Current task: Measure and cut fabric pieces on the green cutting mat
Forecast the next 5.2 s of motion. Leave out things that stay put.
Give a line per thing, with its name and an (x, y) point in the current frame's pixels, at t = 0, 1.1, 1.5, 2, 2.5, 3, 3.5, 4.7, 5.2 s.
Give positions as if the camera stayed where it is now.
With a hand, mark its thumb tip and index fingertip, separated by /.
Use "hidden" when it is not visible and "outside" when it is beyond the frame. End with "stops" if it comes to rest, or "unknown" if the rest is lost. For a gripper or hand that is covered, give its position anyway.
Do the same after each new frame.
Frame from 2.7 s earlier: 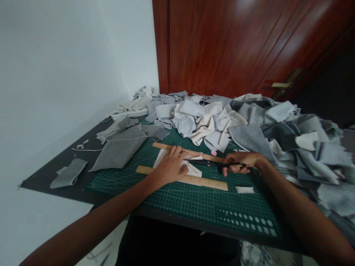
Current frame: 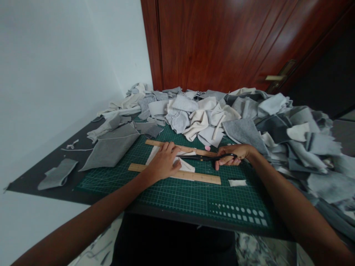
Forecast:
white fabric piece: (183, 164) (183, 164) (182, 164) (182, 164) (182, 164) (182, 164) (181, 164) (172, 163) (171, 162)
left hand: (179, 161)/(181, 153) (179, 161)/(180, 153) (178, 161)/(180, 152) (178, 161)/(180, 153) (178, 161)/(181, 153) (179, 161)/(181, 153) (176, 161)/(180, 153) (168, 149)/(179, 149) (165, 147)/(175, 141)

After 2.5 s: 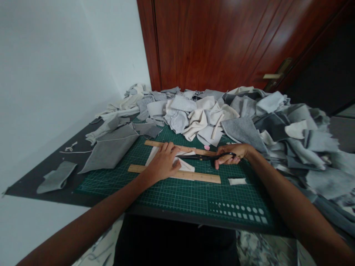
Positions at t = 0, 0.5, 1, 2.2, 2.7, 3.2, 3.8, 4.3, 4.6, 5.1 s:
black scissors: (209, 157) (209, 157) (210, 158) (203, 157) (202, 157) (202, 157) (197, 157) (197, 156) (192, 156) (191, 156)
white fabric piece: (182, 164) (182, 164) (181, 164) (172, 163) (170, 162) stops
left hand: (178, 161)/(181, 153) (178, 161)/(181, 153) (175, 161)/(180, 153) (167, 150)/(179, 149) (165, 147)/(174, 141) (165, 147)/(175, 142) (165, 147)/(175, 142) (165, 147)/(175, 142) (164, 148)/(174, 141) (162, 139)/(171, 137)
right hand: (218, 164)/(218, 170) (218, 165)/(218, 170) (223, 162)/(221, 170) (215, 160)/(214, 170) (213, 161)/(212, 170) (213, 160)/(213, 169) (206, 160)/(206, 170) (206, 160)/(207, 170) (200, 159)/(204, 169) (199, 161)/(202, 168)

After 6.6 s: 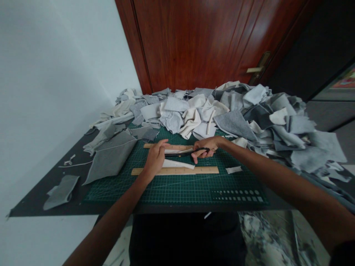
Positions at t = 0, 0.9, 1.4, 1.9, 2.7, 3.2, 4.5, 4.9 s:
black scissors: (186, 154) (184, 154) (179, 153) (178, 154) (217, 135) (223, 133) (227, 135) (227, 135)
wooden ruler: (175, 171) (175, 171) (175, 171) (175, 171) (175, 171) (178, 168) (181, 178) (180, 177)
white fabric piece: (170, 163) (169, 162) (168, 162) (171, 165) (171, 165) (174, 164) (178, 173) (176, 171)
left hand: (163, 145)/(169, 141) (160, 169)/(154, 139) (161, 169)/(154, 139) (160, 170)/(154, 138) (157, 158)/(159, 141) (162, 162)/(165, 155) (167, 168)/(170, 163) (164, 160)/(166, 145)
right hand: (191, 158)/(196, 164) (190, 153)/(197, 164) (184, 155)/(190, 165) (184, 159)/(189, 165) (223, 144)/(227, 144) (234, 141)/(230, 139) (198, 150)/(196, 147) (197, 148)/(196, 147)

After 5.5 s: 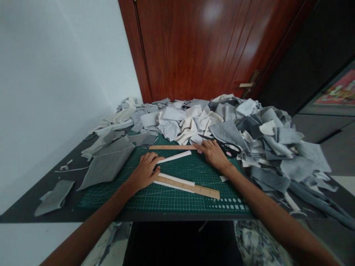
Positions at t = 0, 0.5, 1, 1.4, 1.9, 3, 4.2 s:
wooden ruler: (180, 147) (176, 144) (168, 148) (161, 158) (172, 174) (165, 180) (166, 176)
left hand: (158, 167)/(165, 160) (154, 165)/(158, 158) (155, 179)/(156, 170) (152, 184)/(157, 180) (153, 187)/(162, 180) (153, 188)/(163, 184) (154, 190)/(162, 187)
right hand: (202, 150)/(193, 145) (202, 152)/(195, 152) (199, 154)/(194, 155) (194, 163)/(186, 160) (198, 177)/(193, 177) (192, 188)/(183, 181) (186, 180)/(182, 177)

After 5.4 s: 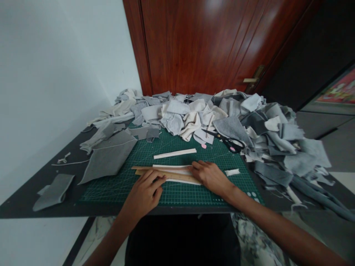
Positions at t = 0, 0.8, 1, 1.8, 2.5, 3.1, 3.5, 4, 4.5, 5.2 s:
wooden ruler: (171, 169) (172, 161) (171, 162) (185, 178) (173, 170) (172, 166) (172, 163) (173, 163) stops
left hand: (159, 184)/(168, 180) (160, 183)/(169, 180) (160, 182)/(168, 180) (159, 183)/(166, 179) (159, 184)/(169, 176) (159, 184)/(169, 177) (160, 183)/(169, 176) (160, 183)/(169, 176) (166, 178)/(170, 179) (177, 175)/(178, 177)
right hand: (195, 173)/(191, 172) (194, 168)/(191, 167) (194, 166)/(191, 165) (216, 181)/(208, 177) (195, 174)/(190, 171) (198, 174)/(189, 167) (195, 171)/(186, 165) (198, 171)/(191, 165) stops

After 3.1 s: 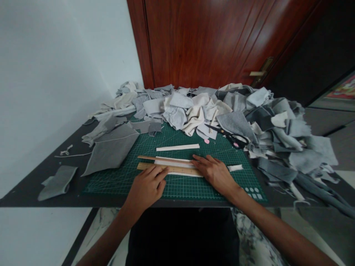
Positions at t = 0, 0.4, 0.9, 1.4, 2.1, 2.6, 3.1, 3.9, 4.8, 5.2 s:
white fabric piece: (176, 164) (176, 164) (176, 164) (176, 164) (184, 164) (184, 164) (183, 164) (179, 165) stops
left hand: (162, 177)/(172, 171) (162, 177)/(171, 170) (162, 176)/(171, 170) (169, 172)/(172, 173) (179, 169)/(181, 171) (179, 170)/(182, 171) (180, 172)/(182, 175) (176, 174)/(180, 172) stops

